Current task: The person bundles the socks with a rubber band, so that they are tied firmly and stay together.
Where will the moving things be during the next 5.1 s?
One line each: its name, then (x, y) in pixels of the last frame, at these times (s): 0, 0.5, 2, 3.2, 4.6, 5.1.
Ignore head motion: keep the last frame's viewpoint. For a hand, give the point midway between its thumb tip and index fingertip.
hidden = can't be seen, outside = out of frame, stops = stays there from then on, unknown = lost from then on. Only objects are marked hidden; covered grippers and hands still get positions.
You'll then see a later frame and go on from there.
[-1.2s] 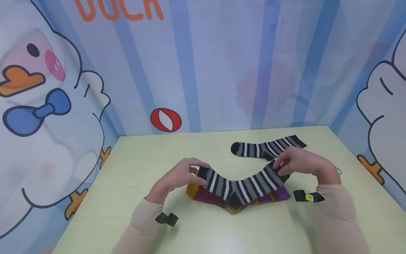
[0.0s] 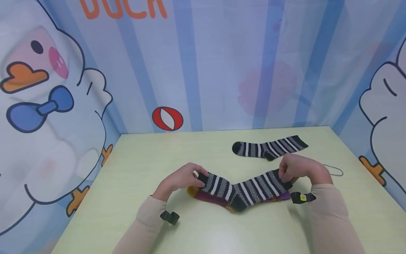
left hand: (206, 176) (204, 178) (200, 181) (197, 182) (197, 182) (201, 178)

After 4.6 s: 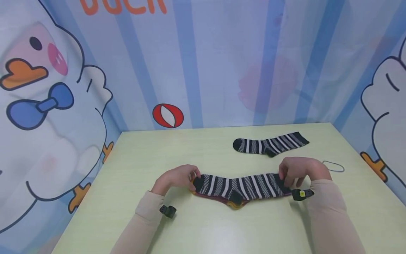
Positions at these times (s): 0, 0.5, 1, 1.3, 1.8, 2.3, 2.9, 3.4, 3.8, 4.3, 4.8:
left hand: (198, 179) (201, 175) (207, 170) (211, 160) (220, 145) (232, 145) (233, 142) (234, 136) (237, 141) (237, 139) (240, 144)
right hand: (278, 178) (278, 173) (278, 169) (275, 160) (281, 140) (288, 134) (297, 137) (294, 133) (292, 136) (292, 141) (292, 143)

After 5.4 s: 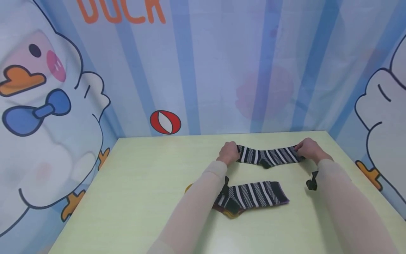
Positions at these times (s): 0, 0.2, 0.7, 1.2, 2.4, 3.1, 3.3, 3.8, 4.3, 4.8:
black and white striped sock: (268, 157) (267, 157) (268, 157) (268, 157) (268, 159) (264, 162) (264, 162) (260, 166) (255, 182) (246, 189)
left hand: (233, 152) (233, 152) (236, 152) (233, 152) (235, 150) (231, 148) (230, 148) (225, 154) (218, 167) (208, 174)
right hand: (288, 149) (289, 149) (289, 149) (288, 149) (289, 148) (288, 148) (288, 149) (286, 155) (282, 169) (274, 177)

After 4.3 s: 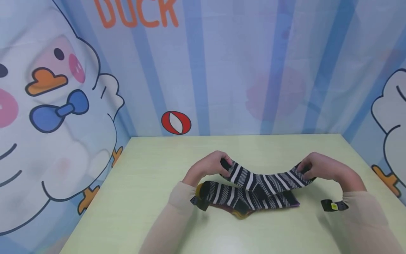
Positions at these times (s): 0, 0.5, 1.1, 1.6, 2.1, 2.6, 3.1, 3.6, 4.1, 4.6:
black and white striped sock: (265, 183) (255, 190) (245, 193) stops
left hand: (228, 167) (217, 174) (208, 177) (210, 181) (209, 184) (208, 183) (207, 184) (206, 185) (210, 178) (207, 179)
right hand: (292, 171) (284, 179) (275, 182) (277, 185) (281, 189) stops

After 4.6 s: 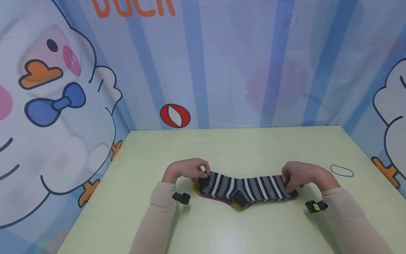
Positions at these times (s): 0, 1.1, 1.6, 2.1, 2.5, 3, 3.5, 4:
left hand: (207, 172) (205, 178) (204, 179) (204, 179) (204, 178) (203, 175) (204, 168) (208, 161)
right hand: (280, 183) (279, 183) (281, 184) (280, 184) (278, 183) (278, 180) (277, 173) (277, 164)

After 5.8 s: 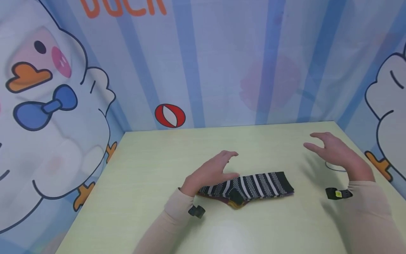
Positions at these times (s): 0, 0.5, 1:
left hand: (235, 162) (248, 180) (251, 183)
right hand: (298, 139) (313, 145) (315, 149)

